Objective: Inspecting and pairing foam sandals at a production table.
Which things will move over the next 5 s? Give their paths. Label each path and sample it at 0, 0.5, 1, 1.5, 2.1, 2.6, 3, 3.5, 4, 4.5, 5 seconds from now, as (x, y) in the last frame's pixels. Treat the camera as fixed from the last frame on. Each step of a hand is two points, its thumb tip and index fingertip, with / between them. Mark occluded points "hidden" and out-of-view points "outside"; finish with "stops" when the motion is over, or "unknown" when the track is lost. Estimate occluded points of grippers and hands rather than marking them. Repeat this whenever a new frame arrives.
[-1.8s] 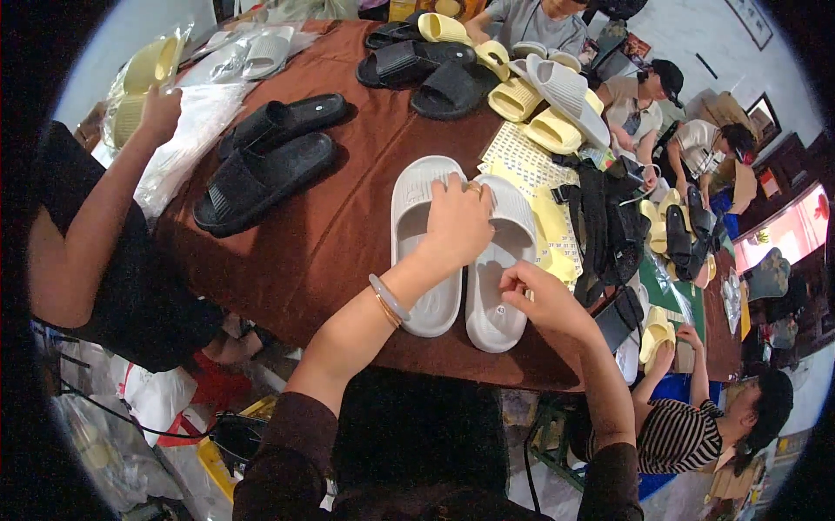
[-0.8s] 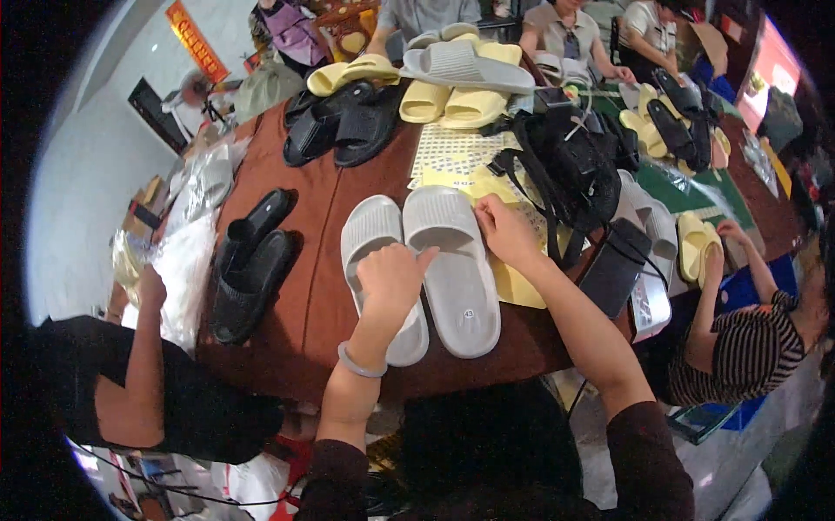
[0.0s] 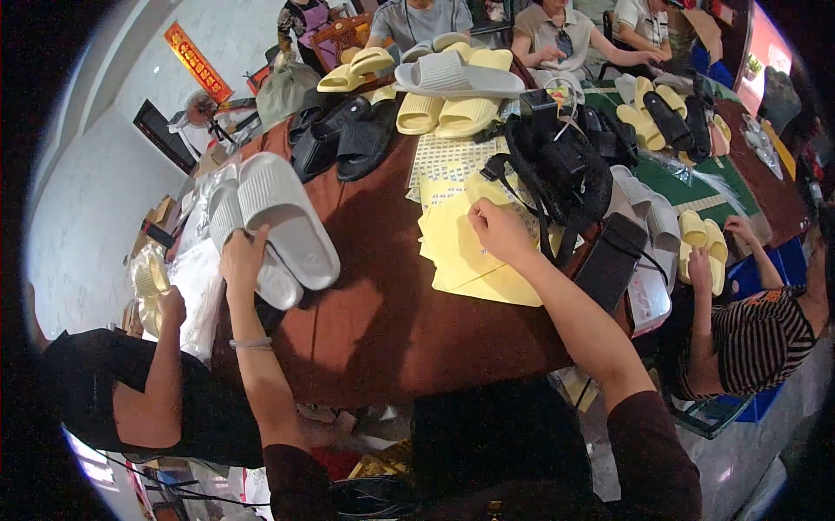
pair of light grey foam sandals: (271, 228) (287, 237) stops
pair of light grey foam sandals: (458, 76) (458, 76) (458, 76) (458, 76) (458, 76) (458, 76) (458, 76) (458, 80) (408, 61) (358, 172) (427, 253)
left hand: (268, 229)/(253, 242) (471, 267)/(460, 239) (492, 251)/(476, 246) (462, 277)/(456, 276) (430, 345)/(422, 339) (426, 273)/(429, 257) (442, 146)/(443, 134) (452, 85)/(418, 79) (363, 63)/(364, 79) (271, 96)/(279, 111) (305, 201)/(316, 212)
right hand: (475, 218)/(476, 216) (479, 221)/(483, 218) (501, 204)/(500, 198) (517, 196)/(509, 190) (509, 196)/(493, 196) (493, 204)/(482, 210) (468, 224)/(472, 222) (464, 233)/(468, 230) (465, 233)/(468, 227) (483, 187)/(478, 178) (499, 174)/(452, 181)

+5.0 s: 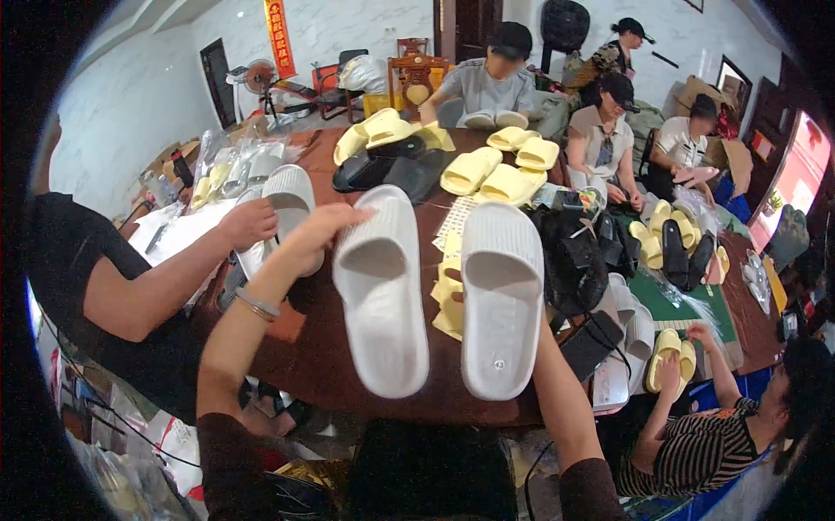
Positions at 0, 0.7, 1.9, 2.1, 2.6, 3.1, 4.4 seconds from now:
pair of light grey foam sandals: (441, 294) (439, 320) (405, 326) (417, 323) stops
left hand: (364, 212)/(365, 224) (433, 284)/(423, 266) (428, 303)/(424, 262) (425, 305)/(424, 264) unknown
right hand: (521, 251)/(480, 244) (507, 261)/(488, 263) (489, 276)/(487, 271) (492, 279)/(490, 276) (474, 367)/(473, 363) stops

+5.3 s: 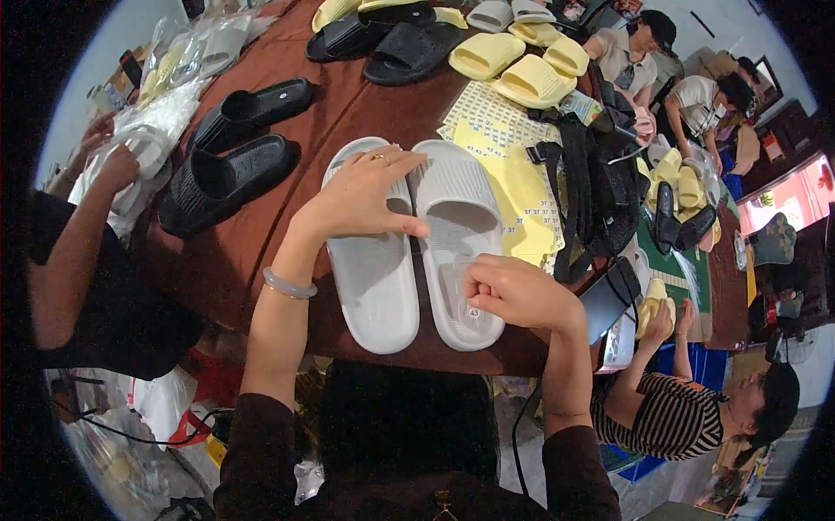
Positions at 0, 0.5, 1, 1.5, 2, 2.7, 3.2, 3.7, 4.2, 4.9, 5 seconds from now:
pair of light grey foam sandals: (415, 245) (412, 245) (424, 246) (447, 257) (457, 258) (364, 185) (235, 100) (253, 113) (270, 102) (224, 109) (227, 108)
left hand: (420, 230)/(422, 158) (425, 231)/(421, 161) (420, 231)/(418, 159) (412, 219)/(417, 146) (400, 212)/(409, 138) (242, 112)/(252, 92) (166, 165)/(160, 150) (248, 99)/(215, 78) (253, 135)/(236, 82) (244, 112)/(227, 86) (252, 108)/(233, 83)
right hand: (477, 300)/(477, 293) (484, 306)/(482, 296) (484, 228)/(487, 222) (493, 212)/(495, 195) (492, 216)/(493, 197) (486, 220)/(488, 201) (480, 220)/(482, 199) stops

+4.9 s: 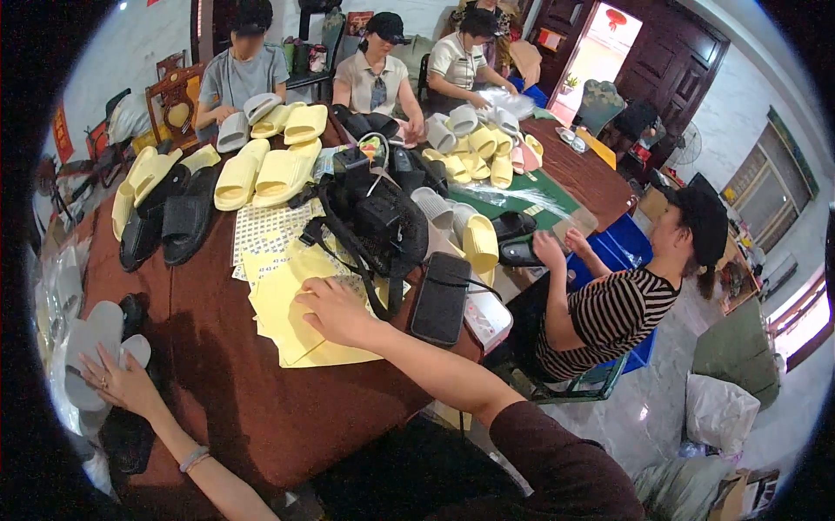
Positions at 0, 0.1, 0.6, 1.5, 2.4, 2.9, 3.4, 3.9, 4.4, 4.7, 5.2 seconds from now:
pair of yellow foam sandals: (479, 244) (479, 244) (479, 244) (479, 244) (479, 244) (479, 244) (479, 244) (500, 242) (580, 217) (512, 218) (275, 337)
left hand: (114, 347)/(93, 335) (116, 342)/(95, 331) (142, 329)/(115, 318) (249, 332)/(226, 298) (309, 360)/(302, 326) (278, 346)/(276, 319) (274, 341)/(275, 320) (275, 342)/(274, 325) (277, 342)/(277, 322) (256, 330)/(254, 309) (155, 313)/(151, 299)
right hand: (310, 320)/(302, 301) (310, 320)/(302, 301) (311, 320)/(303, 301) (325, 284)/(314, 270) (317, 290)/(321, 264) (416, 251)/(411, 236) (495, 262)/(476, 268) (488, 244)/(471, 248) (554, 194)/(525, 196) (559, 189)/(522, 188) (297, 394)/(248, 340)

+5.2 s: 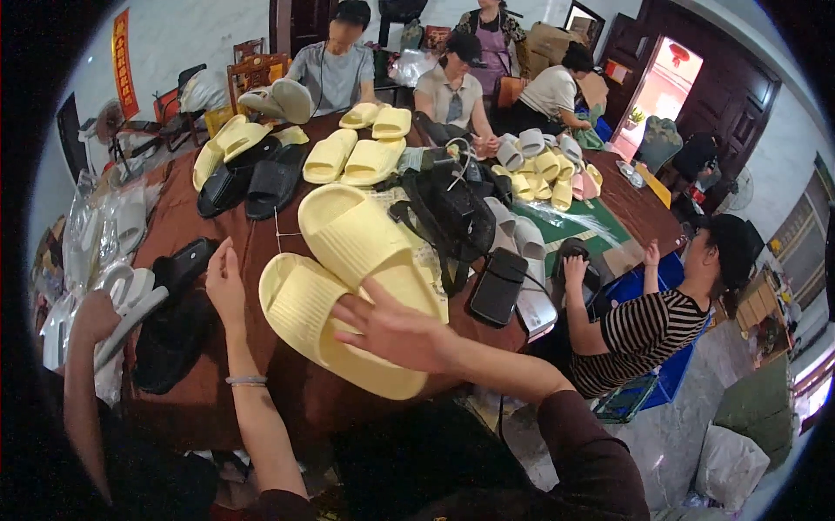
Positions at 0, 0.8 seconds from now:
pair of yellow foam sandals: (352, 287) (329, 324)
left hand: (231, 252)/(229, 240) (307, 268)/(296, 249)
right hand: (381, 314)/(337, 275) (397, 299)/(395, 295)

